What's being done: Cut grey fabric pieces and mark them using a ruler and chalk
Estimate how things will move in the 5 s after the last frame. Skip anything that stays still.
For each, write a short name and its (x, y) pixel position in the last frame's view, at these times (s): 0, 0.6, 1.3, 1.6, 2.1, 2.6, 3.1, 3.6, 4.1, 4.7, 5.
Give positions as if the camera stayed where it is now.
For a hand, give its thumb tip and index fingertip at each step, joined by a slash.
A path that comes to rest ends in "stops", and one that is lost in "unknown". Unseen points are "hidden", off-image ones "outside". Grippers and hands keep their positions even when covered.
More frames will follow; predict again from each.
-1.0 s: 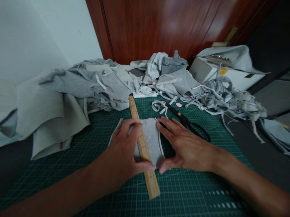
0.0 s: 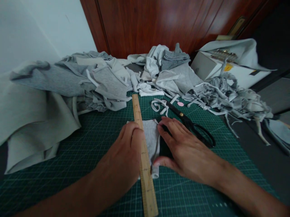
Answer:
wooden ruler: (143, 151) (147, 149) (145, 152) (145, 152) (145, 152) (145, 152) (151, 153) (152, 150) (145, 152) stops
small grey fabric panel: (146, 145) (137, 154) (121, 161) (119, 160) (118, 160) (118, 164) (130, 160) (135, 157) (133, 154) stops
black tailor's scissors: (189, 122) (190, 125) (131, 154) (126, 156) (123, 157) (123, 156) (120, 158) stops
left hand: (137, 146)/(146, 140) (139, 155)/(145, 150) (108, 172)/(113, 172) (108, 168)/(115, 165) (95, 168)/(107, 168) (101, 179)/(96, 188) (140, 152)/(144, 142) (129, 165)/(158, 146) (153, 164)/(150, 164) (153, 181)/(152, 142) (153, 182)/(152, 131)
right hand: (151, 166)/(156, 130) (182, 124)/(185, 123) (123, 142)/(125, 128) (124, 149)/(126, 129) (122, 147)/(123, 132) (122, 147)/(123, 132) (146, 145)/(139, 143) (156, 138)/(149, 137) (157, 145)/(151, 140) (156, 160)/(158, 157) (159, 165)/(149, 141)

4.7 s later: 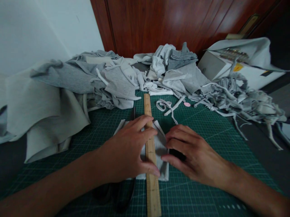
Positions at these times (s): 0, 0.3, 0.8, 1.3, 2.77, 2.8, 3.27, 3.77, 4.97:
coiled grey fabric strip: (164, 105) (164, 105) (164, 105) (164, 105) (164, 105) (164, 105) (164, 105) (163, 105) (165, 94)
left hand: (160, 178)/(158, 140) (160, 179)/(159, 130) (160, 187)/(160, 130) (161, 185)/(159, 130) (156, 183)/(163, 131) (155, 183)/(163, 132) (154, 174)/(159, 144) (162, 102)/(167, 100) (156, 178)/(158, 127)
right hand: (163, 158)/(165, 154) (165, 162)/(156, 139) (171, 177)/(158, 132) (159, 167)/(161, 138) (167, 171)/(162, 128) (167, 170)/(162, 128) (163, 175)/(160, 128) (163, 176)/(161, 127) (166, 174)/(159, 131)

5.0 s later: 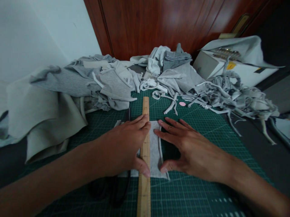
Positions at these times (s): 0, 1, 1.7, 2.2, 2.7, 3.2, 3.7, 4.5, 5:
wooden ruler: (145, 151) (152, 152) (150, 154) (150, 154) (150, 154) (150, 154) (147, 154) stops
left hand: (150, 176)/(154, 127) (157, 180)/(157, 129) (119, 129)/(112, 137) (113, 128)/(113, 133) (113, 131)/(113, 136) (110, 130)/(106, 135) (154, 158)/(156, 159) (157, 165)/(161, 156) (158, 167)/(161, 155)
right hand: (160, 172)/(154, 131) (165, 176)/(158, 129) (164, 176)/(158, 129) (164, 175)/(158, 129) (162, 177)/(156, 130) (160, 178)/(155, 130) (161, 177)/(153, 132) (152, 178)/(154, 132) (157, 175)/(152, 129)

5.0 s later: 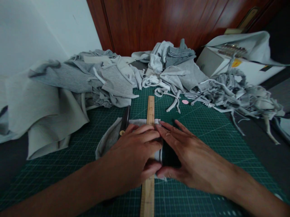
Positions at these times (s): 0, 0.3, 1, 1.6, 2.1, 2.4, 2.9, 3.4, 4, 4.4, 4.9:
wooden ruler: (150, 151) (150, 150) (150, 153) (152, 151) (154, 151) stops
left hand: (161, 165)/(163, 153) (159, 165)/(163, 155) (159, 184)/(163, 143) (158, 187)/(161, 135) (161, 188)/(161, 137) (161, 189)/(162, 141) (160, 189)/(163, 143) (162, 191)/(162, 145) (166, 190)/(164, 146) (164, 192)/(164, 145) (160, 190)/(164, 142)
right hand: (159, 173)/(155, 126) (153, 169)/(157, 127) (160, 183)/(157, 128) (161, 183)/(159, 120) (163, 184)/(158, 121) (164, 182)/(158, 124) (163, 181)/(158, 124) (165, 182)/(159, 123) stops

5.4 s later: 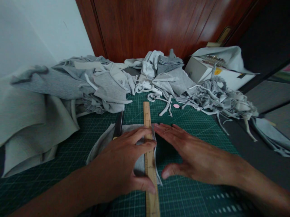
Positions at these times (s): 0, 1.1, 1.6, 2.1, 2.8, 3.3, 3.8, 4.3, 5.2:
pink tailor's chalk: (176, 106) hidden (141, 120) (153, 126) (153, 122) (153, 128) (152, 127) (153, 125) (153, 131)
right hand: (162, 177)/(153, 128) (178, 109)/(181, 110) (134, 123)/(141, 120) (150, 128)/(154, 124) (153, 123)/(154, 121) (154, 127)/(154, 127) (154, 125)/(152, 126) (156, 121)/(153, 122) (155, 127)/(153, 129)

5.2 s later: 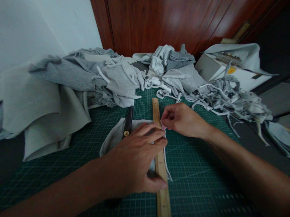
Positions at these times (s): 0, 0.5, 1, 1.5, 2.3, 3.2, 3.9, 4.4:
pink tailor's chalk: (164, 127) (163, 126) (161, 120) (163, 132) (165, 125) (169, 131) (168, 126) (166, 125)
left hand: (167, 188)/(168, 149) (165, 185)/(169, 143) (166, 186)/(169, 146) (166, 188)/(167, 155) (166, 187)/(169, 154) (165, 187)/(167, 160) (167, 187)/(168, 162) (166, 186)/(171, 155)
right hand: (165, 123)/(164, 124) (164, 123)/(163, 125) (164, 116)/(161, 118) (163, 128)/(163, 129) (160, 125)/(167, 126) (169, 135)/(172, 135) (166, 126)/(166, 127) (164, 126)/(167, 128)

